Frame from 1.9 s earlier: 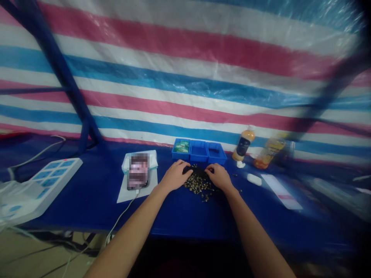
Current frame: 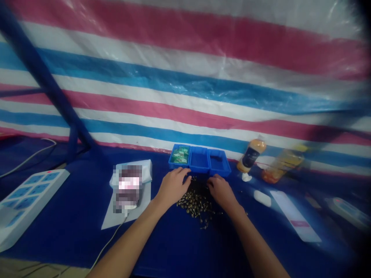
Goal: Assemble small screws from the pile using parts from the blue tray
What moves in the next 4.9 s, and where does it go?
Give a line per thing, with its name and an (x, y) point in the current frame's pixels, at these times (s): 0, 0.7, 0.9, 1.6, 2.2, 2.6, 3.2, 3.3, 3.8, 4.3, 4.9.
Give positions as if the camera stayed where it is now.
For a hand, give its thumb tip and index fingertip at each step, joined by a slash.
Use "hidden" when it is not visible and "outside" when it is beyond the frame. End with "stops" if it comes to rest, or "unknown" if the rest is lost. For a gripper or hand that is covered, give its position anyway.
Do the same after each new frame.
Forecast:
small black screw: hidden (198, 182) (197, 182) (220, 176) hidden hidden hidden hidden hidden hidden hidden
left hand: (191, 176)/(192, 171) (195, 187)/(199, 182) (194, 184)/(197, 183) (196, 187)/(198, 182) (189, 183)/(190, 181) (191, 184)/(192, 181) (201, 193)/(200, 181) (200, 191)/(198, 181) (197, 191)/(200, 188) (194, 186)/(198, 184) (196, 187)/(198, 186)
right hand: (210, 183)/(207, 184) (199, 185)/(199, 182) (199, 185)/(199, 182) (223, 173)/(223, 180) (211, 182)/(207, 180) (205, 183)/(204, 184) (205, 182)/(204, 183) (204, 183)/(202, 185) (202, 186)/(200, 187) (210, 181)/(213, 191) (221, 172)/(216, 172)

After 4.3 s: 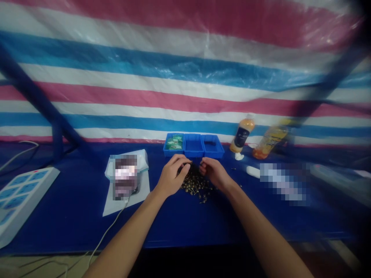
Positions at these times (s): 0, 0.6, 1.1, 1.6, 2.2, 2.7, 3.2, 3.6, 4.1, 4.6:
small black screw: hidden hidden hidden hidden hidden (193, 165) (210, 157) hidden hidden hidden
right hand: (204, 159)/(207, 168) (213, 152)/(209, 153) (203, 167)/(200, 166) (203, 167)/(201, 168) (203, 164)/(201, 165) (196, 167)/(194, 169) (211, 157)/(210, 159) (215, 149)/(211, 151) (202, 168)/(199, 167) (204, 165)/(202, 165)

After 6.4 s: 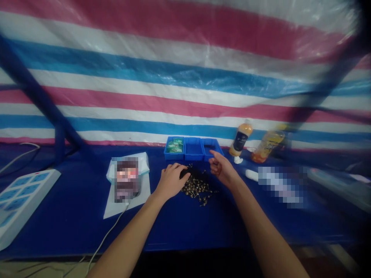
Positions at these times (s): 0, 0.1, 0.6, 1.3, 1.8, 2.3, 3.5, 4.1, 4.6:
right hand: (213, 155)/(210, 157) (213, 155)/(210, 154) (209, 175)/(206, 172) (210, 164)/(208, 163) (208, 161)/(207, 158) (213, 154)/(215, 166) (209, 175)/(206, 175) (211, 168)/(209, 165) (212, 172)/(211, 172)

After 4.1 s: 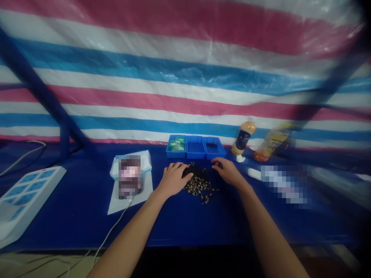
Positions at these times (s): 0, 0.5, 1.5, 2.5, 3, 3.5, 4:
right hand: (213, 167)/(211, 163) (214, 170)/(213, 170) (218, 156)/(221, 165) (209, 175)/(206, 174) (210, 166)/(207, 165) (212, 164)/(216, 171) (216, 167)/(212, 164)

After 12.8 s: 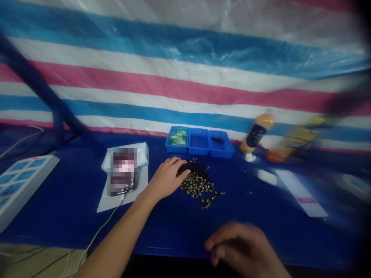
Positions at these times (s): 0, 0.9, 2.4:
left hand: (189, 170)/(189, 163) (188, 171)/(188, 165) (189, 162)/(188, 157)
right hand: (221, 239)/(213, 236) (208, 195)/(207, 196) (207, 169)/(199, 167)

